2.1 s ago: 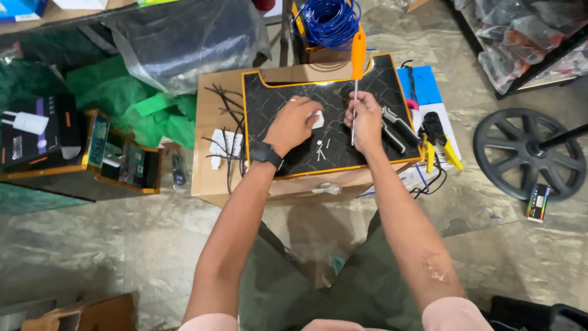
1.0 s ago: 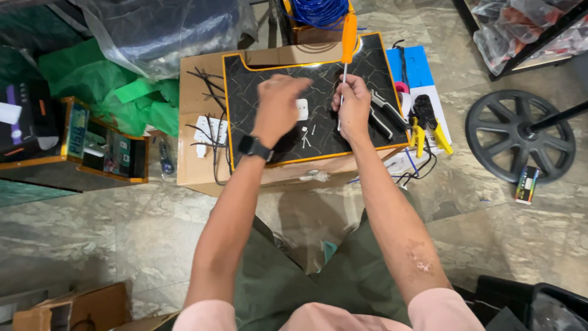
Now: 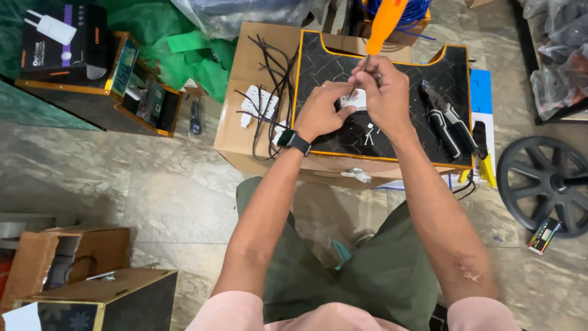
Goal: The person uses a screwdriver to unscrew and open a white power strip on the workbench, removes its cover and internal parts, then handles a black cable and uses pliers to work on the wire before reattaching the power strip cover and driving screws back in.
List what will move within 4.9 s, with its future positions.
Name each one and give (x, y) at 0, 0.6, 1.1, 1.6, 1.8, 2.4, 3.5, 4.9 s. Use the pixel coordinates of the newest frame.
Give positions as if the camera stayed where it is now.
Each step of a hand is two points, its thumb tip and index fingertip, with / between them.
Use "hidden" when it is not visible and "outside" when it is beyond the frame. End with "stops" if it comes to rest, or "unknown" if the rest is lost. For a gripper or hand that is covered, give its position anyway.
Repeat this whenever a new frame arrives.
orange-handled screwdriver: (376, 44) (372, 49) (373, 49) (374, 39) (372, 41) (379, 48) (370, 56) (364, 54)
white power strip cover: (352, 98) (352, 100) (354, 101) (359, 100) (363, 101) (364, 97) (364, 99) (358, 100)
white power strip base with brass contacts: (354, 106) (354, 107) (356, 108) (359, 110) (364, 110) (366, 105) (365, 107) (359, 108)
left hand: (352, 110)/(355, 89) (353, 110)/(354, 89) (350, 111)/(352, 90) (351, 94)/(351, 86) (351, 95)/(350, 86) (354, 113)/(352, 93) stops
right hand: (361, 73)/(363, 71) (351, 75)/(364, 76) (351, 78)/(363, 74) (363, 52)/(395, 20) (377, 5)/outside (380, 3)/outside (389, 27)/(389, 5) (353, 69)/(361, 63)

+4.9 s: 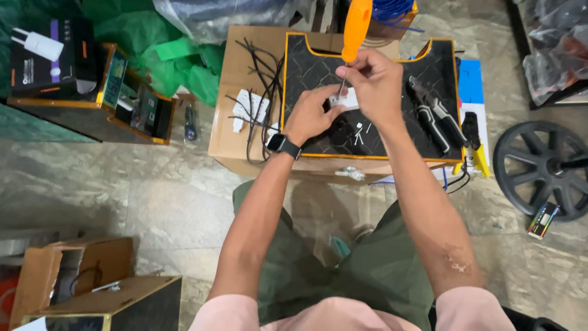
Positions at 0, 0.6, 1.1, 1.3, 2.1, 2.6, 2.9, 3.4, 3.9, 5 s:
orange-handled screwdriver: (350, 52) (360, 46) (358, 52) (362, 49) (367, 50) (367, 44) (384, 35) (448, 40) (400, 78) (401, 84)
white power strip cover: (348, 97) (349, 97) (349, 97) (350, 96) (348, 97) (349, 96) (354, 96) (359, 91) (321, 96) (352, 97)
left hand: (342, 110)/(343, 92) (343, 108)/(343, 88) (345, 109)/(343, 89) (344, 108)/(342, 88) (341, 109)/(342, 89) (335, 103)/(341, 88) (337, 100)/(340, 89) (370, 112)/(372, 96) (370, 113)/(367, 110) (354, 113)/(352, 86)
right hand: (340, 68)/(348, 62) (349, 66)/(352, 62) (342, 68)/(348, 65) (349, 69)/(347, 65) (345, 68)/(351, 60) (350, 67)/(354, 54) (365, 60)/(366, 45) (410, 64)/(417, 51) (393, 100)/(395, 89) (380, 98)/(379, 98)

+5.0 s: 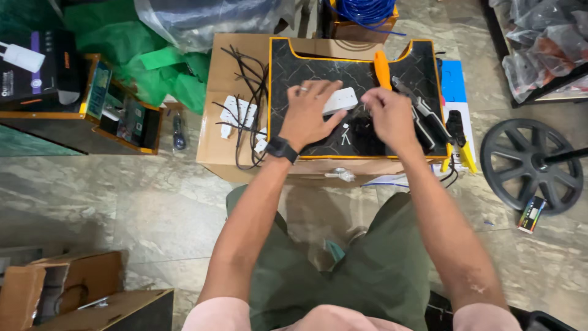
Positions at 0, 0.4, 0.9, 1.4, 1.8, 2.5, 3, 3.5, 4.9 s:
white power strip cover: (339, 99) (339, 100) (339, 99) (339, 103) (339, 103) (337, 102) (349, 98) (346, 101) (361, 91)
left hand: (341, 115)/(339, 88) (343, 113)/(338, 98) (344, 114)/(337, 93) (345, 115)/(341, 94) (343, 114)/(340, 92) (324, 114)/(336, 96) (328, 95)/(343, 95) (331, 103)/(343, 94) (360, 94)/(360, 87)
right hand: (367, 100)/(365, 99) (350, 90)/(351, 90) (348, 98)/(351, 98) (352, 97)/(355, 102) (353, 93)/(353, 102) (355, 93)/(355, 101) (363, 90)/(358, 98) (367, 89)/(358, 100) (376, 86)/(366, 95)

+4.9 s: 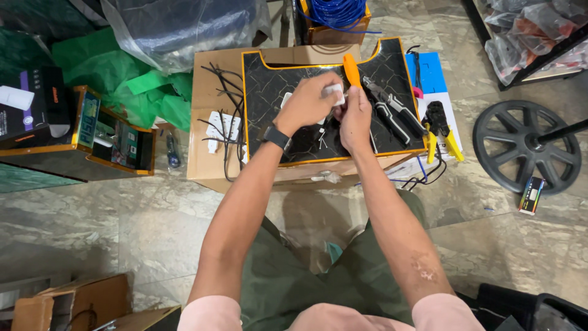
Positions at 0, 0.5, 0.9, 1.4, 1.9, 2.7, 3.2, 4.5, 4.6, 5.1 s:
white power strip cover: (334, 92) (300, 79) (275, 83) (243, 87) stops
white power strip base with brass contacts: (303, 109) (303, 109) (308, 107) (304, 111) (307, 104) (310, 88) (313, 91) (305, 104) (308, 106) (303, 110)
left hand: (338, 95)/(337, 88) (297, 78)/(307, 74) (289, 100)/(304, 86) (315, 120)/(306, 105) (317, 116)/(313, 92) (304, 111)/(307, 73) (304, 104)/(310, 73) (303, 113)/(303, 95) (304, 114)/(305, 91) (313, 117)/(314, 89)
right hand: (355, 85)/(345, 95) (348, 86)/(342, 96) (347, 87)/(341, 95) (356, 88)/(357, 89) (341, 98)/(346, 87) (342, 92)/(348, 86) (348, 80)/(349, 81) (357, 107)/(358, 102) (367, 100)/(371, 92) (376, 92)/(374, 84)

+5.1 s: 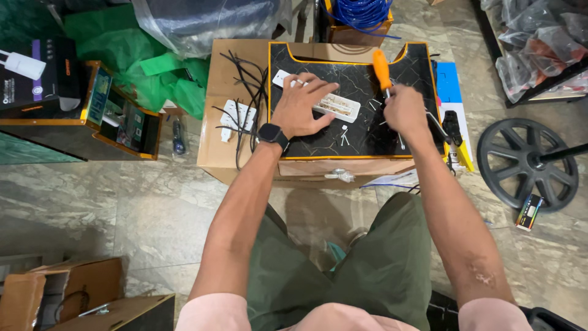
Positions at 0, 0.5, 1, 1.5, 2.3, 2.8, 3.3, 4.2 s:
orange-handled screwdriver: (385, 82) (393, 43) (385, 34) (375, 35) (374, 46) (367, 51) (368, 49) (365, 42)
left hand: (330, 116)/(334, 88) (335, 117)/(338, 90) (339, 116)/(339, 100) (338, 117)/(337, 100) (322, 90)/(322, 75) (339, 115)/(330, 87) (339, 114)/(335, 92) (336, 111)/(339, 100)
right hand: (392, 97)/(390, 90) (378, 51)/(389, 26) (381, 36)/(374, 43) (370, 36)/(366, 44) (364, 50)/(362, 52) (355, 55)/(354, 57) (357, 54)/(356, 55) (351, 46)/(353, 48)

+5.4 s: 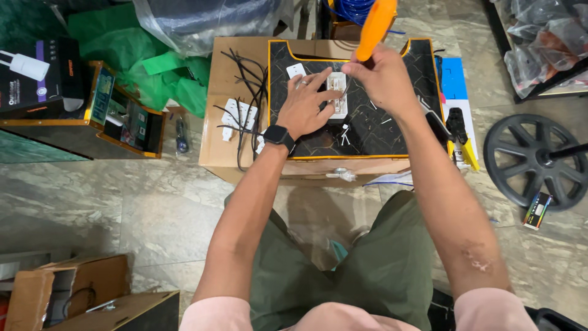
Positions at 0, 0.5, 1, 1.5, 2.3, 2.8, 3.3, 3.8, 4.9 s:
orange-handled screwdriver: (366, 50) (366, 54) (364, 47) (367, 47) (371, 38) (381, 32) (397, 31) (421, 45) (355, 47)
left hand: (330, 107)/(339, 98) (330, 107)/(339, 98) (331, 106)/(340, 98) (331, 106)/(339, 97) (332, 106)/(340, 97) (335, 102)/(338, 92) (333, 105)/(337, 101) (336, 103)/(350, 90) (336, 116)/(333, 94)
right hand: (343, 70)/(354, 62) (342, 72)/(347, 54) (343, 71)/(352, 47) (344, 70)/(351, 52) (355, 64)/(356, 47) (361, 61)/(362, 48) (378, 59)/(380, 47) (395, 72)/(402, 57) (342, 67)/(345, 63)

